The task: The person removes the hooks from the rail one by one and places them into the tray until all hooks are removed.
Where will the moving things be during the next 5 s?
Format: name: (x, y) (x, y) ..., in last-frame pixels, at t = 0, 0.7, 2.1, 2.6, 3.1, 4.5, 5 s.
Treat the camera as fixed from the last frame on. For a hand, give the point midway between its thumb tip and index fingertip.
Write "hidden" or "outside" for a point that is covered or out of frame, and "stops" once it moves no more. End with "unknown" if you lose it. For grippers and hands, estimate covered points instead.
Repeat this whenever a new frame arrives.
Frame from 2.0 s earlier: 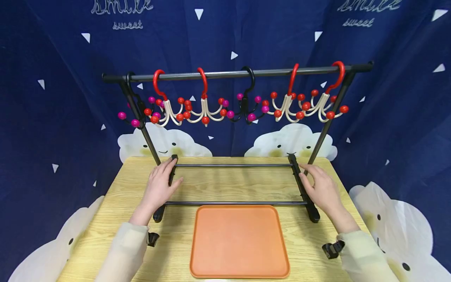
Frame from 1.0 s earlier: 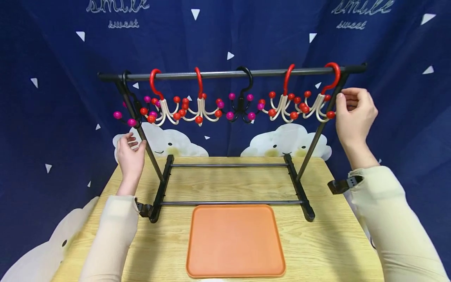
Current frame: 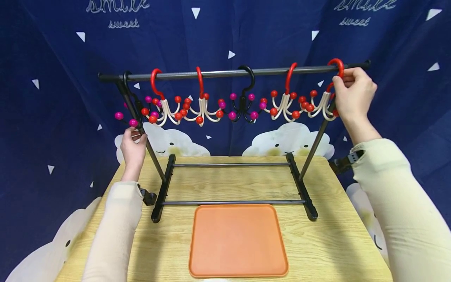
red and cream multi-prong hook: (325, 99) (326, 91) (273, 165) (252, 186) (237, 208) (208, 216) (207, 216)
right hand: (340, 73) (346, 65) (283, 156) (258, 183) (238, 202) (210, 213) (229, 182)

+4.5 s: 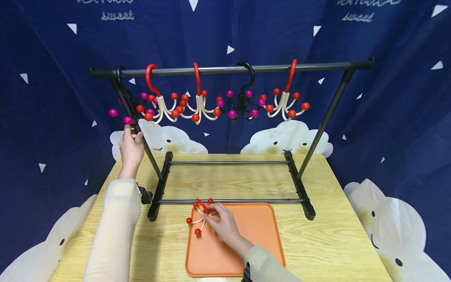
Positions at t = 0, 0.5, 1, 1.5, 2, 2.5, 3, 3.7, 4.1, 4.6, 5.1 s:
red and cream multi-prong hook: (284, 99) (284, 99) (284, 99) (284, 99) (284, 99) (288, 97) (291, 98) (284, 137) (273, 156) (261, 178) (247, 193)
right hand: (207, 212) (227, 182) (250, 147) (286, 97) (289, 81) (293, 77) (297, 78) (289, 122) (277, 145) (264, 169) (249, 187)

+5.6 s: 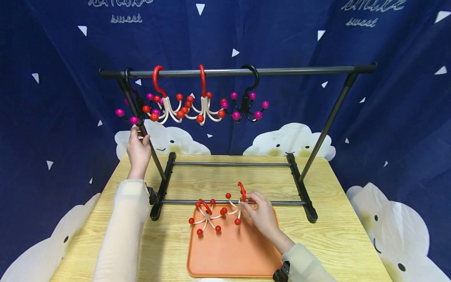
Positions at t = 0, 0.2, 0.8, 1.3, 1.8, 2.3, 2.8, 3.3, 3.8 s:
red and cream multi-prong hook: (240, 206) (237, 210) (229, 214) stops
right hand: (243, 201) (240, 206) (231, 212) (231, 215) (231, 213) (252, 177) (266, 149) (274, 120) (268, 95)

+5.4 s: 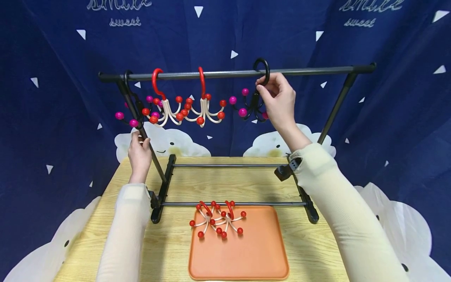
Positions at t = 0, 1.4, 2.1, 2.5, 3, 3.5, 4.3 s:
black hook with magenta balls: (256, 98) (265, 161) (263, 184) (262, 195) (260, 208) (257, 214) (254, 218)
right hand: (260, 84) (269, 149) (265, 175) (264, 188) (261, 200) (259, 208) (257, 213)

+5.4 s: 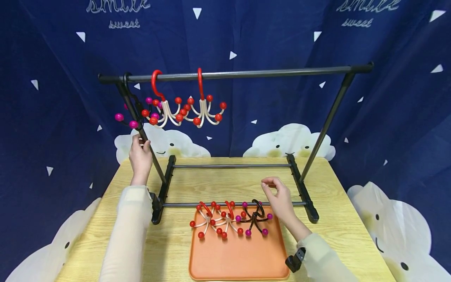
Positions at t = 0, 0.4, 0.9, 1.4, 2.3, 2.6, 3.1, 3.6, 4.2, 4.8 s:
red and cream multi-prong hook: (203, 107) (203, 107) (203, 107) (203, 107) (203, 107) (206, 106) (215, 102) (217, 115) (225, 144) (227, 179)
left hand: (148, 138) (147, 140) (122, 128) (138, 111) (200, 89) (206, 85) (216, 82) (220, 98) (228, 132) (230, 169)
right hand: (264, 182) (277, 168) (305, 149) (330, 134) (332, 121) (332, 121) (331, 123) stops

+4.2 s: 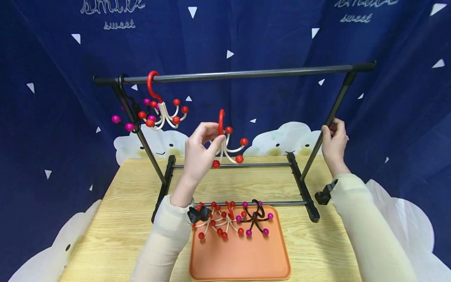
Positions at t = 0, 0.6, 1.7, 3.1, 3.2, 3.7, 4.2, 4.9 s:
red and cream multi-prong hook: (223, 144) (225, 179) (211, 230) (216, 247) stops
left hand: (225, 132) (227, 170) (212, 223) (215, 250) (215, 250) (218, 239) (206, 193) (174, 131)

